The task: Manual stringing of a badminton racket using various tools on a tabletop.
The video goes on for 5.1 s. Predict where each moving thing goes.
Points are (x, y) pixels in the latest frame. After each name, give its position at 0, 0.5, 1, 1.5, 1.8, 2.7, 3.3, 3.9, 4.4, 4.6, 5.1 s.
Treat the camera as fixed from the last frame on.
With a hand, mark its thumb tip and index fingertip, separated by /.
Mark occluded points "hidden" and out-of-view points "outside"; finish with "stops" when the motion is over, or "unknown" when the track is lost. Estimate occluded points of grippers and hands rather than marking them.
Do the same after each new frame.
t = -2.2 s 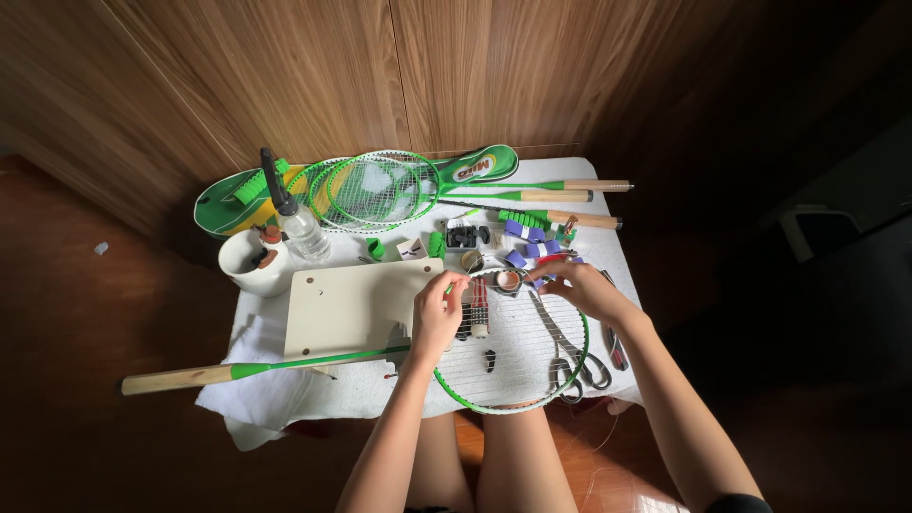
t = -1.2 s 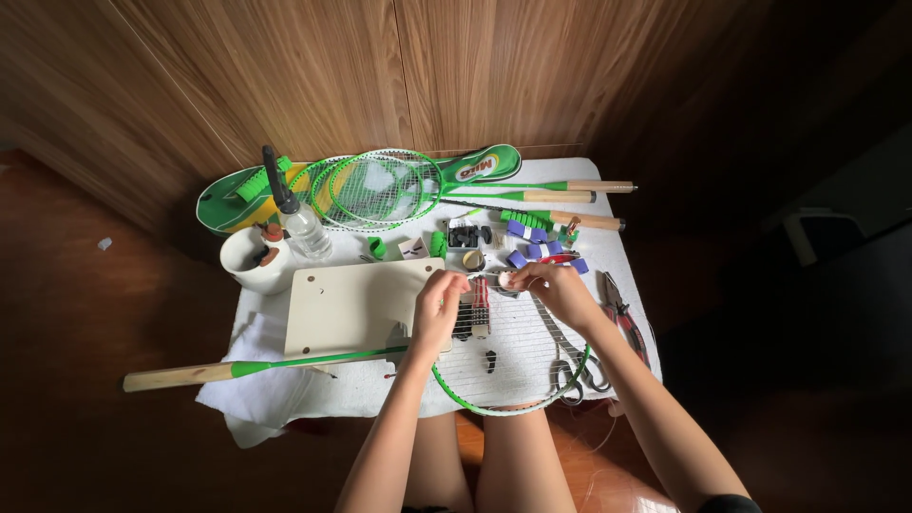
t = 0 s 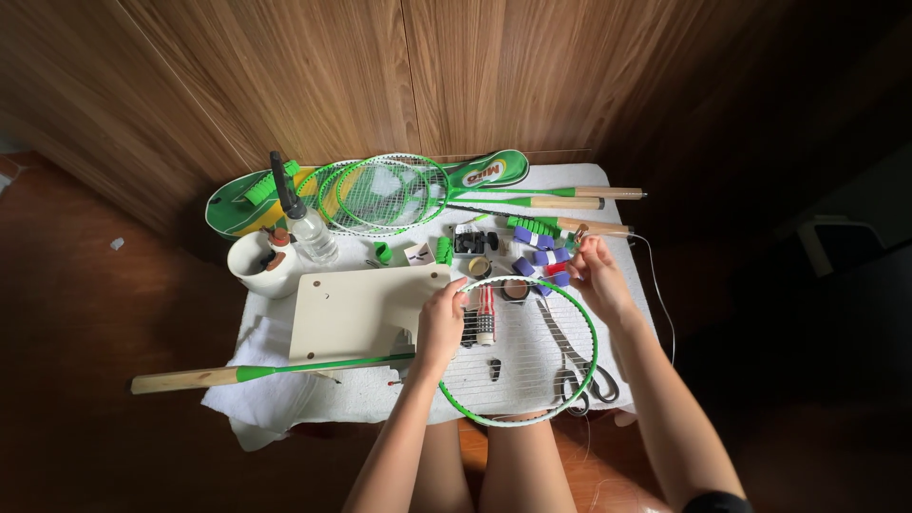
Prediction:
thin white racket string: (648, 249) (708, 226) (580, 290) (652, 247) (669, 244) (689, 260) (677, 279) (612, 449) (599, 441) stops
right hand: (588, 241)/(584, 251) (653, 226)/(643, 240) (575, 288)/(566, 294) (547, 252)/(544, 267) (561, 248)/(558, 263) (585, 241)/(576, 255) (596, 261)/(591, 261) (603, 331)/(623, 291) (587, 297)/(582, 291) (590, 292)/(589, 288) (589, 293)/(588, 286)

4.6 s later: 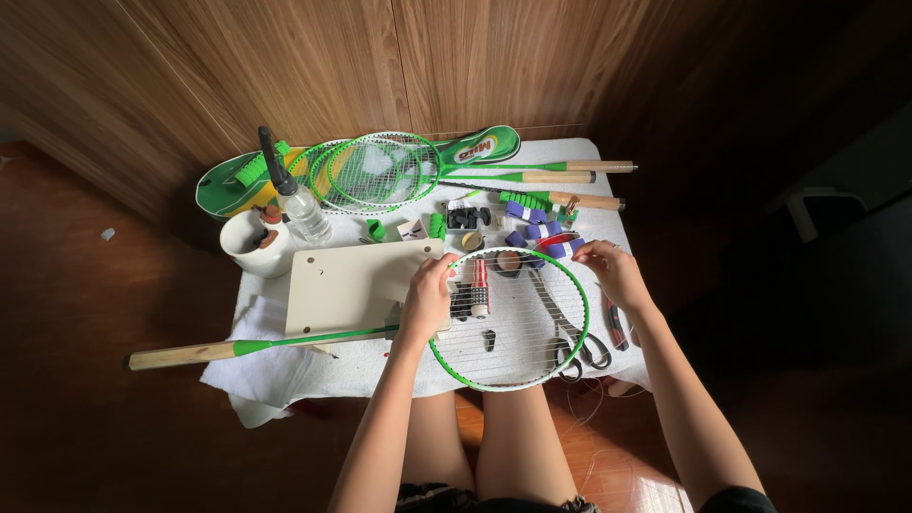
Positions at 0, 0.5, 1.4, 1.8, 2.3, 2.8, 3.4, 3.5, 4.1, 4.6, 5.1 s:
left hand: (447, 272)/(455, 255) (447, 272)/(455, 255) (446, 272)/(455, 254) (446, 271)/(456, 255) (450, 268)/(455, 253) (410, 387)/(420, 401) (503, 300)/(543, 289) (496, 292)/(537, 277) (498, 287)/(550, 283) (496, 287)/(554, 289) (498, 288)/(556, 290)
right hand: (579, 259)/(577, 255) (578, 259)/(576, 253) (571, 269)/(565, 261) (562, 274)/(556, 268) (563, 267)/(558, 268) (565, 278)/(556, 274) (565, 277)/(557, 271) (562, 279)/(555, 272) (558, 278)/(562, 272) (563, 287)/(556, 276) (563, 291)/(556, 282)

